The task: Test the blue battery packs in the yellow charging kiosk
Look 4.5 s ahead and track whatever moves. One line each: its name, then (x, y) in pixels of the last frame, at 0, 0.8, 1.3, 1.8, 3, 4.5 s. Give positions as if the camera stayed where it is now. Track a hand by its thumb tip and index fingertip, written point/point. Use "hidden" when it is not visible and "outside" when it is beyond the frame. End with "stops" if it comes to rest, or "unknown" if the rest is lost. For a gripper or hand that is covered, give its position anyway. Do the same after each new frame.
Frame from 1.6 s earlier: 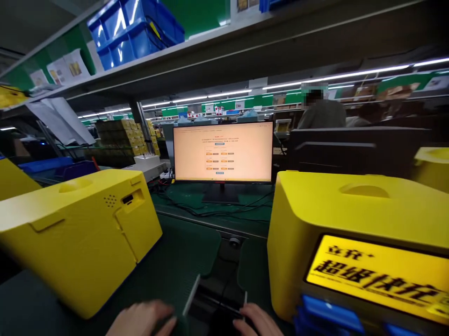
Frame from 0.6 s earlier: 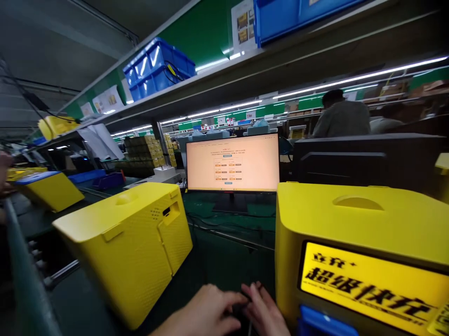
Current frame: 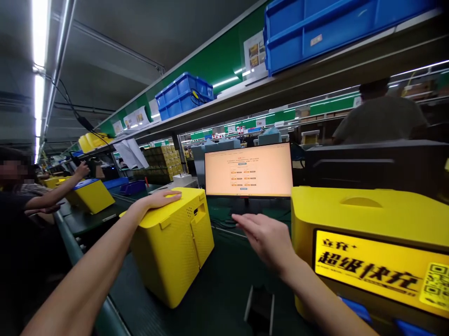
yellow charging kiosk with empty slots: (174, 241) (171, 250) (184, 236) (191, 227) stops
left hand: (180, 195)/(179, 194) (177, 209)/(180, 201) (182, 194)/(165, 201) (251, 258)/(244, 236) (279, 316)/(271, 283) (278, 319)/(274, 293)
right hand: (245, 227)/(233, 219) (211, 231)/(205, 225) (241, 292)/(223, 279) outside/(423, 333) outside/(412, 328) outside

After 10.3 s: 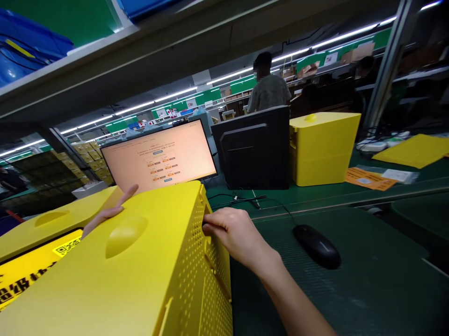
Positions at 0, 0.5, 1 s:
yellow charging kiosk with blue battery packs: (133, 275) (157, 278) (184, 280)
right hand: (206, 227)/(200, 231) (182, 279)/(154, 261) (260, 258)/(253, 234)

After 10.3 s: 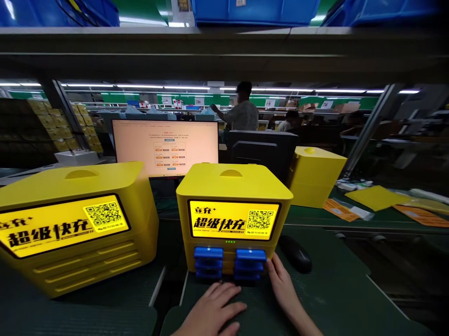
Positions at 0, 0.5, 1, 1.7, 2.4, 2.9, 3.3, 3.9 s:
left hand: (237, 330)/(250, 309) (238, 333)/(250, 310) (239, 333)/(251, 311) (204, 268)/(207, 300) (207, 271)/(201, 291) (200, 273)/(191, 249) (196, 262)/(190, 247) (194, 264)/(192, 250)
right hand: (266, 259)/(262, 250) (267, 259)/(263, 248) (267, 259)/(263, 248) (267, 259)/(262, 248) (267, 260)/(263, 248) (256, 270)/(267, 246) (259, 268)/(265, 248) (260, 269)/(265, 249)

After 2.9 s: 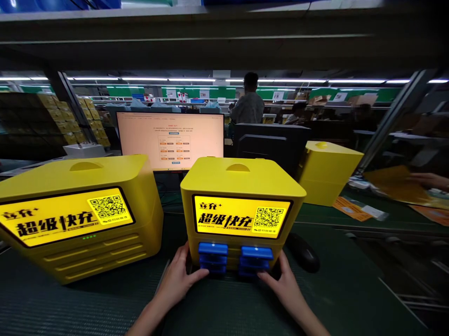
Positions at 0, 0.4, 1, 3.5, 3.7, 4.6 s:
left hand: (204, 268)/(195, 243) (200, 256)/(193, 241) (198, 258)/(195, 244) (189, 286)/(183, 301) (184, 281)/(184, 290) (189, 272)/(190, 278)

